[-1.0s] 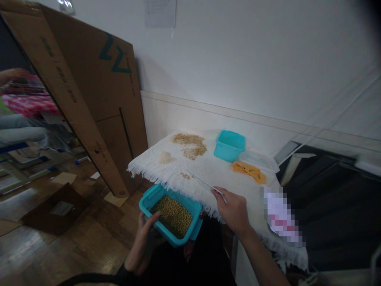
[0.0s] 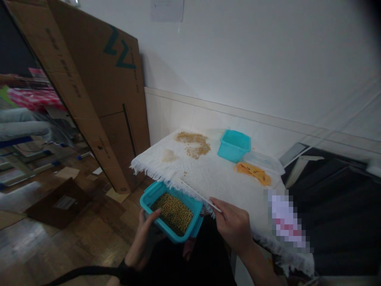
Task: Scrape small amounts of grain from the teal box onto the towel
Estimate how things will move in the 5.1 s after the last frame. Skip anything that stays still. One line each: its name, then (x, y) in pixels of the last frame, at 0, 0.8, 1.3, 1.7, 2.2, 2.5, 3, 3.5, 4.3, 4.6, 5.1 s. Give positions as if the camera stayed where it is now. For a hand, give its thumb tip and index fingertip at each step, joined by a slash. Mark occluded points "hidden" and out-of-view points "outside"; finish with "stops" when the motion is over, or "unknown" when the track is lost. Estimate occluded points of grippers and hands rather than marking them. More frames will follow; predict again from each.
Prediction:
white slotted plastic scraper: (199, 197) (200, 179) (186, 198) (206, 152) (213, 157) (213, 156) (216, 158) (217, 159) (219, 161) (216, 161) (209, 159)
right hand: (221, 206)/(208, 202) (210, 184)/(207, 184) (208, 207)/(194, 202) (214, 156)/(216, 163) (219, 159)/(220, 162) (219, 159)/(220, 161) (224, 160)/(224, 161) unknown

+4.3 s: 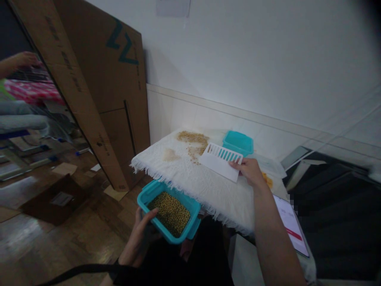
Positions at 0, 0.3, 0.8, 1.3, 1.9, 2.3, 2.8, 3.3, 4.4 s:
white slotted plastic scraper: (221, 162) (218, 161) (210, 159) (207, 161) (203, 161) (203, 162) (200, 164) (199, 181) (210, 156)
right hand: (228, 163)/(230, 165) (226, 163)/(227, 164) (216, 162)/(218, 164) (215, 163)/(215, 165) (212, 165)/(215, 169) (211, 165)/(213, 170) (208, 167)/(213, 174) (208, 183)/(204, 183) (216, 158)/(218, 159)

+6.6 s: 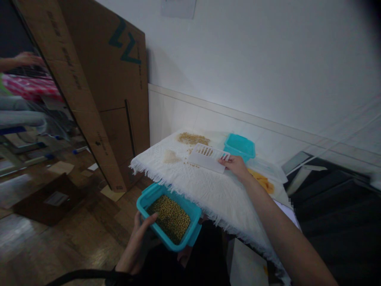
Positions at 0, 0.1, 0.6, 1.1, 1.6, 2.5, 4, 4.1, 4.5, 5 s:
white slotted plastic scraper: (209, 158) (209, 158) (211, 162) (212, 163) (212, 166) (210, 174) (201, 201) (202, 188) (201, 157) (202, 158)
right hand: (217, 160)/(217, 160) (217, 160)/(217, 160) (219, 164)/(219, 164) (221, 165)/(221, 166) (221, 169)/(221, 170) (218, 177)/(218, 182) (214, 201)/(209, 201) (215, 191)/(212, 191) (208, 160)/(209, 164) (209, 160)/(210, 163)

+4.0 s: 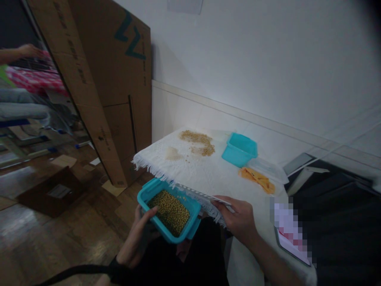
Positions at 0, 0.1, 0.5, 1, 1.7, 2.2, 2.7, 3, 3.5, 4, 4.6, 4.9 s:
white slotted plastic scraper: (202, 198) (204, 185) (203, 155) (204, 155) (204, 158) (204, 160) (200, 169) (198, 179) (201, 180) (220, 160) (218, 158) (215, 155)
right hand: (215, 198)/(210, 198) (217, 188)/(213, 188) (210, 158)/(211, 162) (211, 158)/(212, 161) (212, 158)/(215, 165) (212, 161)/(215, 167) (209, 172)/(208, 173) (209, 181)/(206, 182) (213, 183)/(210, 183) (227, 164)/(230, 176) (225, 162)/(226, 167) (221, 159)/(223, 164)

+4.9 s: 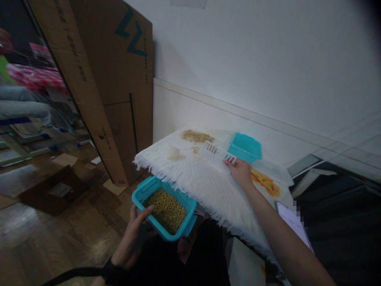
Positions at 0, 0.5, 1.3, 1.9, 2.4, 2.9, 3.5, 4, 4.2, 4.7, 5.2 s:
teal plastic box of beans: (164, 208) (165, 209) (165, 208) (165, 209) (165, 209) (166, 209) (168, 212) (167, 213) (170, 215) (169, 215) (168, 212)
white slotted plastic scraper: (218, 156) (216, 156) (206, 154) (187, 155) (212, 173) (190, 163) (210, 163) (188, 155) (182, 150) (192, 143) (188, 153)
right hand: (224, 160)/(226, 165) (222, 160)/(225, 167) (213, 159)/(215, 166) (195, 163)/(194, 165) (217, 180)/(215, 183) (194, 177)/(191, 179) (219, 164)/(220, 160) (195, 153)/(195, 149) (191, 148)/(190, 145) (197, 144)/(199, 143) (195, 163)/(192, 162)

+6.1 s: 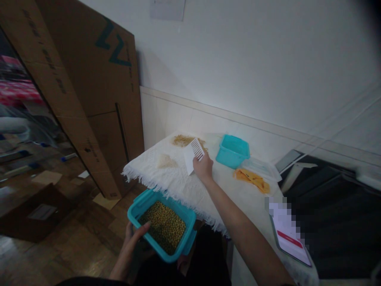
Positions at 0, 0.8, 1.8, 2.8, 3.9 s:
white slotted plastic scraper: (193, 155) (213, 156) (209, 152) (206, 151) (203, 160)
right hand: (198, 158)/(198, 153) (217, 159)/(219, 158) (216, 156)/(216, 157) (213, 157)/(213, 158) (211, 162)/(211, 163)

